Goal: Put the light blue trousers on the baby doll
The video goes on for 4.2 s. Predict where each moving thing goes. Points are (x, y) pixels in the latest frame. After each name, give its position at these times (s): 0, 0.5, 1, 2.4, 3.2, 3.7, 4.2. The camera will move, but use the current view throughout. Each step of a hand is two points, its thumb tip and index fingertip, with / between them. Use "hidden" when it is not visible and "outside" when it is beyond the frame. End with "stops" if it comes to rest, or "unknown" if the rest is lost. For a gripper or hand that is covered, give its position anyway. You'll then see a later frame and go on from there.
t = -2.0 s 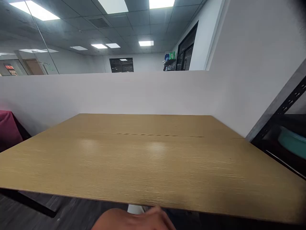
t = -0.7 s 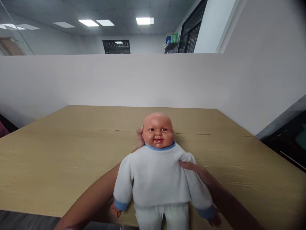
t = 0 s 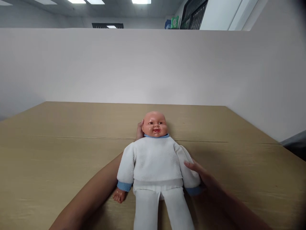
baby doll in white outfit: (158, 180) (152, 162) stops
right hand: (183, 160)/(175, 154) (178, 167)/(180, 152) (178, 167)/(180, 154) unknown

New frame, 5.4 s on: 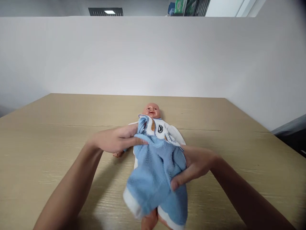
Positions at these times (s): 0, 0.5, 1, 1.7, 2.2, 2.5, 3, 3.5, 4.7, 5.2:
light blue trousers with elephant bib: (158, 169) (171, 169) (171, 163) (161, 213) (156, 188) (157, 215) (154, 216) (151, 190) (167, 200) (175, 198)
right hand: (179, 198)/(159, 170) (194, 193)/(159, 166) (180, 154)/(161, 148) (167, 213)/(160, 209) (158, 181)/(155, 175) (159, 214)/(157, 205) (159, 215)/(153, 193) (153, 194)/(148, 181) (178, 188)/(169, 174) (197, 188)/(174, 178)

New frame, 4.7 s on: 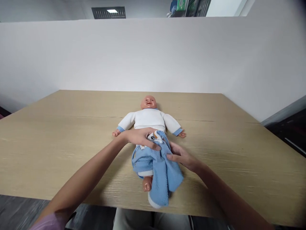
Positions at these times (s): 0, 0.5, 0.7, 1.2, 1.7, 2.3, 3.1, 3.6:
light blue trousers with elephant bib: (158, 165) (164, 162) (164, 164) (160, 166) (161, 161) (161, 160) (161, 177) (158, 165)
left hand: (160, 153)/(163, 149) (160, 159)/(165, 159) (161, 158)/(163, 158) (156, 166)/(164, 162) (159, 161)/(161, 161) (164, 156)/(168, 153) (157, 181)/(158, 162) (158, 170)/(163, 151)
right hand: (167, 157)/(161, 150) (180, 154)/(166, 153) (184, 163)/(169, 159) (181, 174)/(162, 161) (181, 165)/(161, 161) (171, 153)/(168, 150) (171, 185)/(175, 176) unknown

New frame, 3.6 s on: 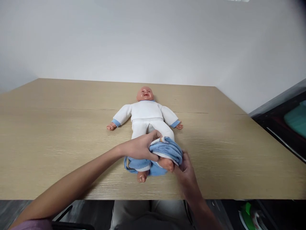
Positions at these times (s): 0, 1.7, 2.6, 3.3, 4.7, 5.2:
light blue trousers with elephant bib: (159, 157) (147, 138) (146, 137) (146, 136) (146, 134) (145, 136)
left hand: (158, 161)/(163, 143) (140, 120)/(138, 122) unknown

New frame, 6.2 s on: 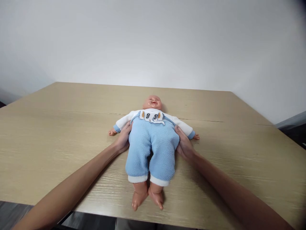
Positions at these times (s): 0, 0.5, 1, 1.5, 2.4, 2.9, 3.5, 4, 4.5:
left hand: (138, 124)/(138, 121) (137, 124)/(136, 126) (133, 120)/(133, 121) (131, 120)/(132, 120) (122, 118)/(124, 119) (131, 113)/(129, 117) (140, 113)/(139, 113) (142, 112)/(141, 112) (142, 110)/(146, 109)
right hand: (174, 126)/(170, 125) (173, 126)/(170, 123) (169, 116)/(170, 122) (130, 119)/(125, 120) (136, 114)/(132, 114) (139, 113)/(144, 114) (146, 110)/(148, 112) (147, 113)/(150, 114) (174, 127)/(177, 119)

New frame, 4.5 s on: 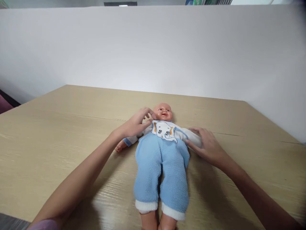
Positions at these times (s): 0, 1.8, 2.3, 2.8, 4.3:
left hand: (153, 121)/(156, 119) (177, 128)/(175, 129) (173, 123)/(173, 120) (175, 127)/(176, 125) (144, 137)/(141, 142)

